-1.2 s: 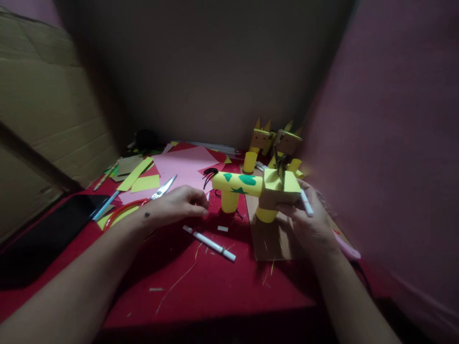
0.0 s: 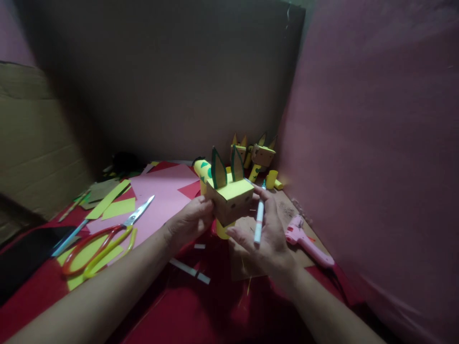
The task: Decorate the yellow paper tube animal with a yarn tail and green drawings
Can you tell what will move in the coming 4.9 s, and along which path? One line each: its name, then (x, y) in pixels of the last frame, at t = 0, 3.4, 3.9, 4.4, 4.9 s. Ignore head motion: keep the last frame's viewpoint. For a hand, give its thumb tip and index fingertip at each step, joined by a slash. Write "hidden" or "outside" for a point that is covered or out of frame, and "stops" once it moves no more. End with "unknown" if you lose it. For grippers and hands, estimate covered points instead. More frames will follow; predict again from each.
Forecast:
yellow paper tube animal with cardboard head and green-edged ears: (224, 193) hidden hidden hidden (126, 168)
white marker with green tip: (259, 222) (214, 247) (214, 248) (213, 247) (209, 245)
right hand: (226, 227)/(250, 188) (196, 241)/(192, 236) (201, 239)/(192, 240) stops

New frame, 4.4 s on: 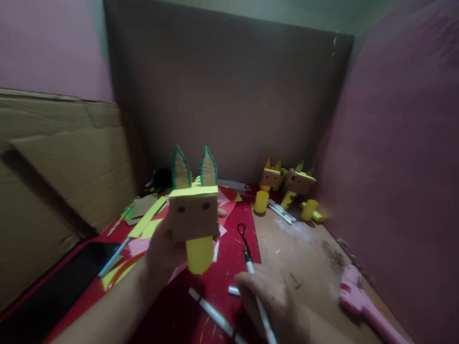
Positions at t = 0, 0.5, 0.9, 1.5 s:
yellow paper tube animal with cardboard head and green-edged ears: hidden (178, 198) (171, 202) (155, 230)

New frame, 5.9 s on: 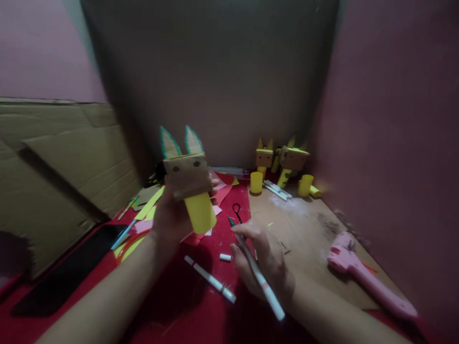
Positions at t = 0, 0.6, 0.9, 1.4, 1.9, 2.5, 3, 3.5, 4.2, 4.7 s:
yellow paper tube animal with cardboard head and green-edged ears: hidden (213, 193) (215, 193) (213, 192) (211, 191) (210, 194) (216, 199) (217, 199) stops
white marker with green tip: (257, 270) (260, 274) (259, 285) (248, 287) (251, 285) (263, 291) (263, 284) (259, 290) (260, 284) (255, 284)
right hand: (239, 243)/(232, 235) (234, 245)/(232, 239) (232, 253)/(226, 249) (231, 257)/(218, 253) (228, 258)/(218, 251) (234, 261)/(226, 256) (236, 251)/(228, 248) (230, 256)/(224, 253) (233, 250)/(227, 243) (230, 250)/(223, 243)

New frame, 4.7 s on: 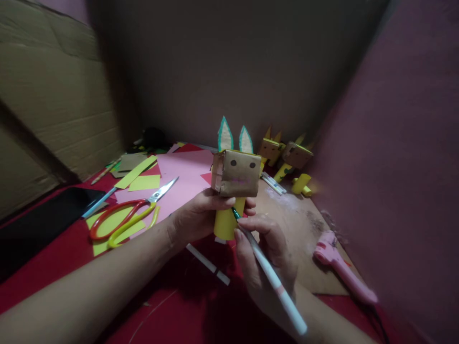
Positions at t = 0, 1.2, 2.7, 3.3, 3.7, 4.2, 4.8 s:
white marker with green tip: (270, 271) (264, 280) (282, 267) stops
right hand: (239, 235)/(237, 227) (235, 242)/(231, 240) (248, 233)/(249, 225) (247, 234)/(248, 228) (248, 230)/(250, 226) (246, 230)/(251, 224) (246, 232)/(250, 228)

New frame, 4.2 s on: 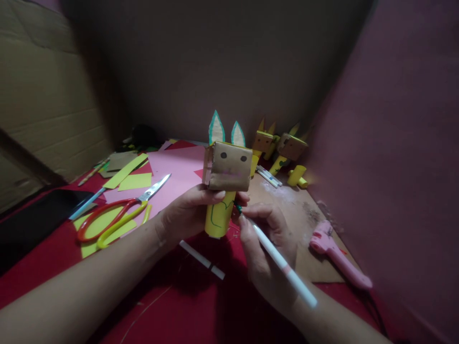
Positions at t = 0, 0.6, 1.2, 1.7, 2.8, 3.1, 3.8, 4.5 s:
white marker with green tip: (277, 256) (277, 259) (278, 265) (279, 270) (281, 283) (286, 276) (280, 273) (276, 282)
right hand: (238, 224)/(242, 217) (238, 226)/(241, 221) (240, 231)/(241, 231) (239, 236)/(240, 236) (236, 244)/(236, 246) (242, 238)/(242, 238) (238, 238)/(239, 238) (234, 242)/(234, 245)

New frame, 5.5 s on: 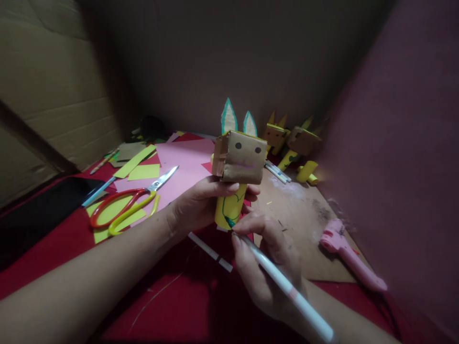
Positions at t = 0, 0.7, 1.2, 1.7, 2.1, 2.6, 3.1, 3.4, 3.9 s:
white marker with green tip: (280, 279) (287, 278) (296, 283) (321, 250) (299, 306) (276, 300) (290, 305) (293, 297) (292, 292)
left hand: (240, 187)/(256, 188) (241, 186)/(254, 186) (237, 182)/(253, 184) (233, 190)/(248, 183) (243, 191)/(251, 183) (261, 196)/(255, 186) (256, 197)/(255, 187) stops
right hand: (239, 239)/(237, 238) (244, 238)/(245, 239) (248, 238)/(250, 242) (287, 205)/(276, 205) (258, 264)/(246, 256) (246, 259)/(233, 248) (254, 264)/(242, 250) (258, 255)/(250, 247) (258, 251)/(251, 244)

